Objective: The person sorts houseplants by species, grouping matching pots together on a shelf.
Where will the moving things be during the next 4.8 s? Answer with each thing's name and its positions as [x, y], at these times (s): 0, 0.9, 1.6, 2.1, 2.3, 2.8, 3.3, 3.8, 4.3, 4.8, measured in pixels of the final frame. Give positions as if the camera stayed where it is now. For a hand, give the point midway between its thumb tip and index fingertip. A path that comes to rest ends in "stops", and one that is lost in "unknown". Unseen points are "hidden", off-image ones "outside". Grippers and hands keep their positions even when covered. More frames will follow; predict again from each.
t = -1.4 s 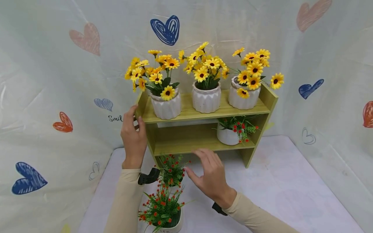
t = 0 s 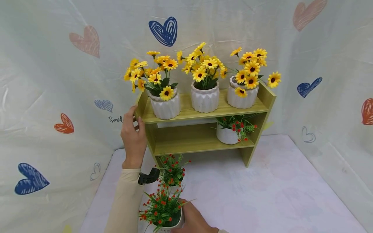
red-flowered plant in lettered cream pot: [166, 214] [181, 214] [211, 207] [216, 178] [212, 164] [202, 143] [198, 137] [197, 135] stops
right hand: [166, 216] [181, 216] [211, 211] [217, 182] [213, 169] [203, 150] [201, 143] [200, 138] [199, 137] [199, 164]

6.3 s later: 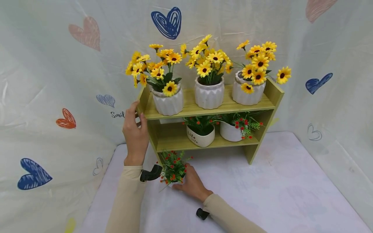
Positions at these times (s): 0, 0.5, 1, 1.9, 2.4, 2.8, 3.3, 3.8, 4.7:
red-flowered plant in plain white pot: [174, 170] [183, 176] [190, 178] [177, 150] [172, 139] [170, 136] stops
right hand: [172, 176] [180, 180] [183, 182] [172, 155] [171, 144] [170, 139] [170, 136] [171, 138] [207, 177]

